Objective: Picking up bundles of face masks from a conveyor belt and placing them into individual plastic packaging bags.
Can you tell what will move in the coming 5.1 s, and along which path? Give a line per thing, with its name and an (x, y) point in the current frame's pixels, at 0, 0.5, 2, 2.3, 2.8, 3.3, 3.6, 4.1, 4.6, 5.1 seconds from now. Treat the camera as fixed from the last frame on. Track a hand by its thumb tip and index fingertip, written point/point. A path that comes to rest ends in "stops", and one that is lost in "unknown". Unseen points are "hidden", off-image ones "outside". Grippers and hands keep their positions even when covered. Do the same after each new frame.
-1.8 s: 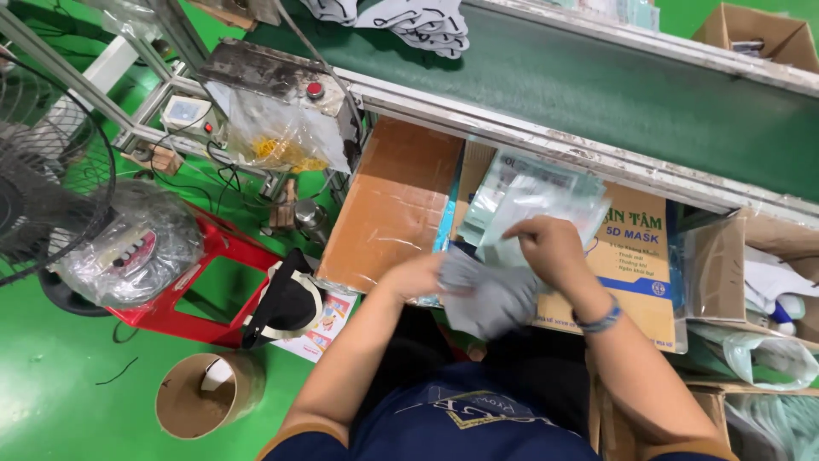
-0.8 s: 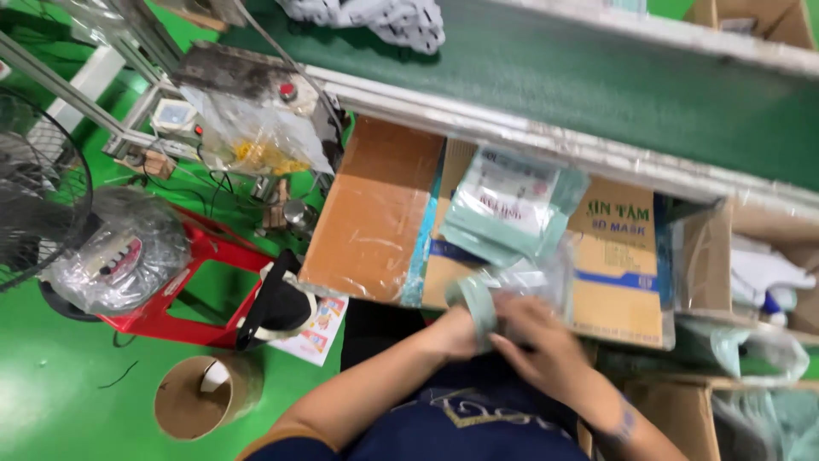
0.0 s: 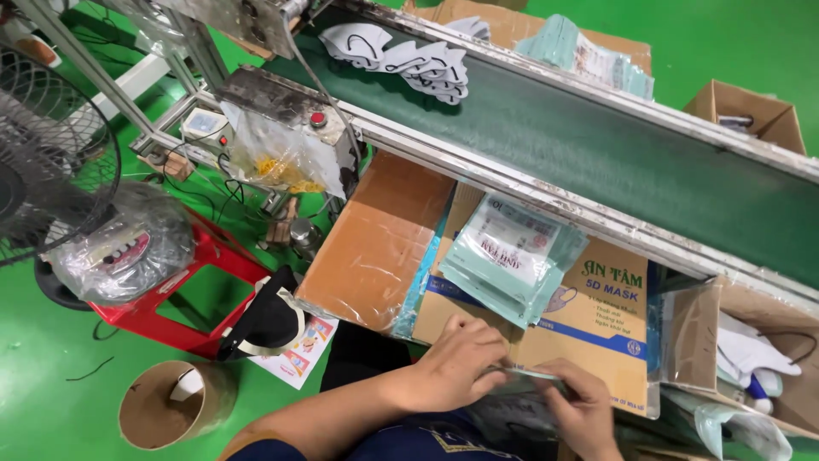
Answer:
bundle of grey face masks: (514, 412) (543, 419) hidden hidden hidden hidden hidden hidden hidden hidden
mint green plastic mask bag: (517, 402) (544, 409) hidden hidden hidden hidden hidden hidden hidden hidden
bundle of grey face masks: (430, 68) (430, 68) (454, 65) (547, 190) (531, 309) (472, 319) (488, 307) (467, 330) (493, 345) (482, 299)
mint green plastic mask bag: (505, 251) (505, 251) (505, 251) (505, 251) (505, 251) (505, 251) (505, 251) (505, 251) (534, 247) (544, 299)
left hand: (500, 380)/(499, 371) (490, 382)/(493, 371) (448, 80)/(448, 77) (520, 210)/(511, 173) (485, 334)/(489, 289) (439, 335)/(451, 285) (442, 341)/(445, 299) (436, 315)/(445, 278) (477, 348)/(491, 314) (471, 294)/(476, 281)
right hand: (539, 387)/(534, 376) (583, 399)/(577, 386) (610, 357)/(605, 351) (492, 293)/(534, 235) (507, 316)/(516, 291) (453, 333)/(459, 305) (457, 345)/(458, 320) (514, 287)/(513, 273) (514, 272)/(517, 255) (520, 288)/(512, 276)

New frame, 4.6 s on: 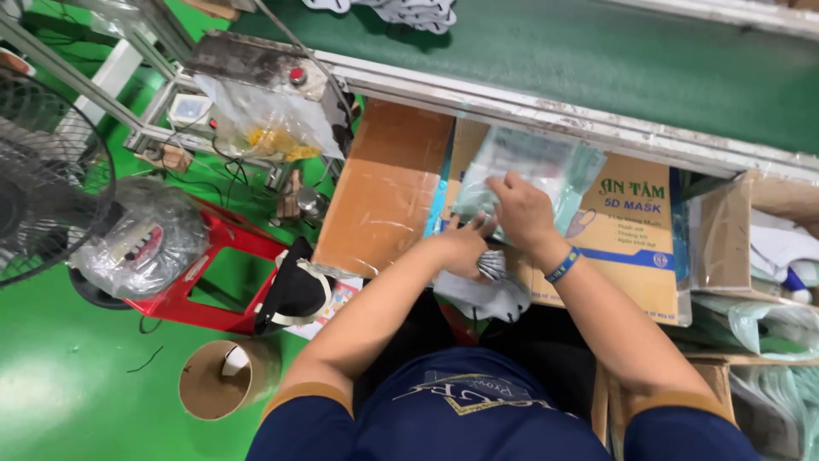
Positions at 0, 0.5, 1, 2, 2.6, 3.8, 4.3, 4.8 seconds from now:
bundle of grey face masks: (484, 284) (465, 237) (513, 215) (517, 338) (521, 347) hidden hidden hidden
mint green plastic mask bag: (514, 177) (526, 230) (513, 212) (517, 329) (512, 349) hidden hidden hidden
bundle of grey face masks: (415, 13) (415, 13) (415, 13) (415, 13) (415, 13) (415, 13) (415, 13) (389, 13)
left hand: (483, 288)/(493, 252) (463, 237)/(467, 223) (473, 251)/(481, 236) (491, 319)/(488, 310) (490, 329)/(490, 315) (408, 255)/(409, 246) (396, 51)/outside (402, 21)/(415, 5)
right hand: (507, 207)/(507, 187) (511, 222)/(503, 211) (475, 270)/(473, 239) (549, 316)/(544, 310) (559, 334)/(551, 326) outside (672, 253)/(664, 253) (598, 281)/(595, 277)

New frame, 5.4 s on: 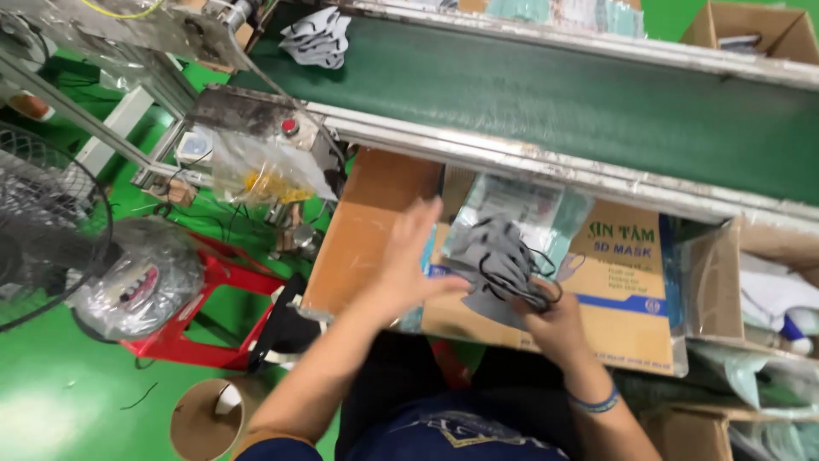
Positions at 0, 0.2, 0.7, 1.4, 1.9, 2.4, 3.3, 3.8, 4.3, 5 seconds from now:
bundle of grey face masks: (499, 262) (492, 297) (463, 296) (481, 311) (482, 335) (493, 304) (466, 265) (507, 314) (537, 392) (528, 386)
mint green plastic mask bag: (509, 215) (509, 215) (509, 215) (509, 215) (509, 215) (510, 219) (523, 240) (499, 316) (533, 377) (529, 373)
left hand: (469, 285)/(445, 209) (474, 337)/(484, 268) (457, 321)/(455, 264) (464, 313)/(466, 276) (456, 352)/(459, 304) (482, 313)/(494, 260) (476, 276)/(477, 260) (477, 321)/(498, 317) (505, 358)/(502, 339) (510, 361)/(506, 345)
right hand: (509, 301)/(513, 277) (496, 311)/(507, 284) (471, 311)/(480, 286) (483, 322)/(492, 290) (477, 327)/(476, 306) (509, 256)/(515, 254) (482, 276)/(483, 251) (485, 341)/(480, 312) (533, 364)/(528, 352) (544, 360)/(539, 351)

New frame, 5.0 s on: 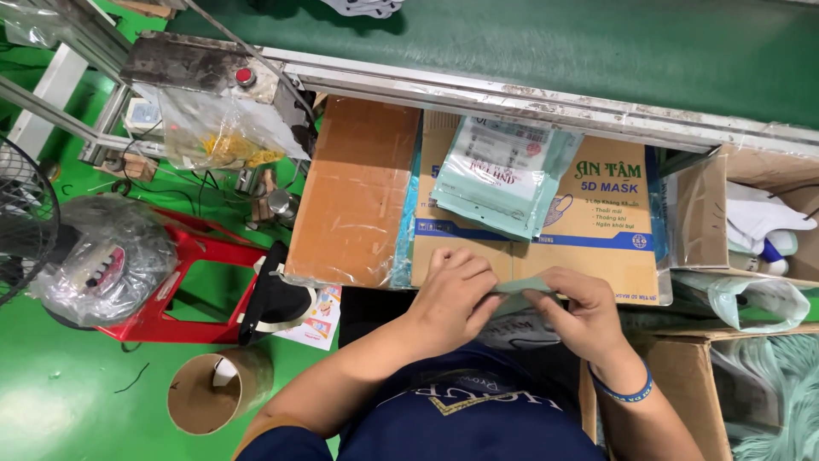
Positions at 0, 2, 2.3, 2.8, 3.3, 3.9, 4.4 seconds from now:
bundle of grey face masks: (363, 6) outside (456, 19) (461, 210) (440, 247) (465, 266) (483, 257)
mint green plastic mask bag: (493, 173) (493, 173) (493, 173) (493, 173) (493, 173) (493, 173) (496, 156)
left hand: (500, 305)/(494, 291) (376, 1)/outside (450, 67)/(440, 36) (449, 228)/(419, 151) (430, 263)/(433, 208) (440, 314)/(440, 241) (469, 264)/(488, 208)
right hand: (534, 302)/(529, 293) (640, 249)/(636, 245) (511, 192)/(519, 155) (483, 246)/(485, 219) (444, 271)/(454, 240) (465, 278)/(463, 252) (504, 211)/(500, 201)

